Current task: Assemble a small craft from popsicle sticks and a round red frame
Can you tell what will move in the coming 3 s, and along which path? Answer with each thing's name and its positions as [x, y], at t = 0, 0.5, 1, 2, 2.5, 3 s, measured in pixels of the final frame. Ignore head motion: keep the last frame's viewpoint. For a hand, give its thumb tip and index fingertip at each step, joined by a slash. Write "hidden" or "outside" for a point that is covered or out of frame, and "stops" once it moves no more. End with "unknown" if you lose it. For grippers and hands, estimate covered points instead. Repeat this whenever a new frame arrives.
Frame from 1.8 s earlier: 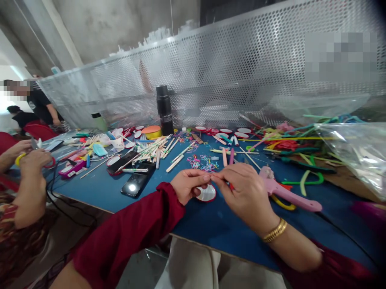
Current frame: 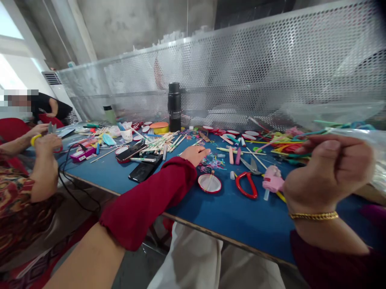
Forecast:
left hand: [211, 151]/[202, 159] [209, 162]/[207, 158] [209, 156]/[202, 161] [186, 150]/[183, 149] [193, 149]/[190, 148] [196, 147]/[194, 149]
right hand: [331, 142]/[310, 145] outside/[356, 139] [291, 142]/[291, 143] [232, 191]/[228, 195] [247, 167]/[245, 171] unknown

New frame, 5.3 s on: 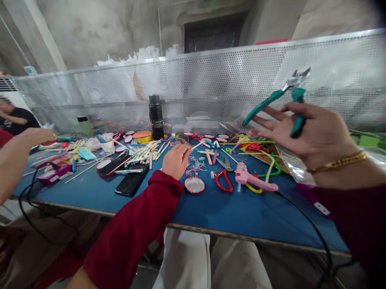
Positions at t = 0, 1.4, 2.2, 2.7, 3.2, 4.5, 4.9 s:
green-handled cutting pliers: [288, 95] [213, 148] [203, 158] [203, 159] [203, 159] [203, 162] [204, 162]
pale wooden popsicle stick: [194, 148] [188, 144] [189, 147] [190, 149] [190, 147] [191, 152] [191, 152]
right hand: [289, 102]/[263, 107] [208, 158]/[210, 155] [205, 167]/[203, 163] [203, 166]/[203, 164] [202, 165]/[203, 165] [205, 171]/[203, 165] [206, 171]/[204, 164]

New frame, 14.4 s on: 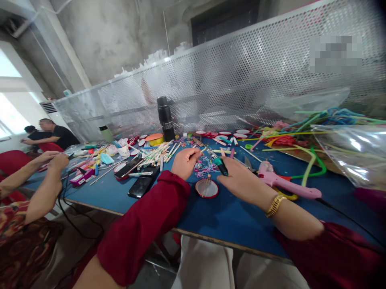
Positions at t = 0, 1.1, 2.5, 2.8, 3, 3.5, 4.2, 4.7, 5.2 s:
green-handled cutting pliers: [220, 164] [218, 164] [221, 168] [219, 166] [226, 165] [219, 171] [230, 159] [240, 152] [231, 156]
pale wooden popsicle stick: [200, 152] [201, 155] [199, 152] [198, 152] [190, 150] [195, 151] [191, 147] [194, 147] [196, 147]
left hand: [201, 152]/[202, 157] [203, 154]/[203, 161] [204, 151]/[203, 159] [204, 148]/[203, 158] [205, 151]/[201, 152] [207, 153]/[203, 155] [205, 152]/[203, 153] [212, 177]/[215, 175] [200, 147]/[199, 153]
right hand: [219, 173]/[215, 164] [216, 173]/[217, 168] [213, 173]/[214, 172] [214, 169]/[215, 173] [216, 168]/[218, 170] [216, 178]/[217, 181] [224, 163]/[216, 159] [233, 153]/[228, 152] unknown

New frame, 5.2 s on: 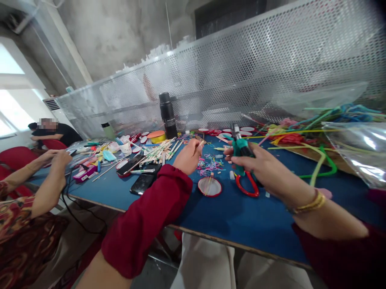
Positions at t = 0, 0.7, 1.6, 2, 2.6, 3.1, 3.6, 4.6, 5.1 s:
green-handled cutting pliers: [236, 155] [225, 160] stops
pale wooden popsicle stick: [200, 144] [204, 146] [206, 147] stops
left hand: [204, 145]/[203, 151] [208, 144]/[209, 150] [209, 148]/[209, 154] stops

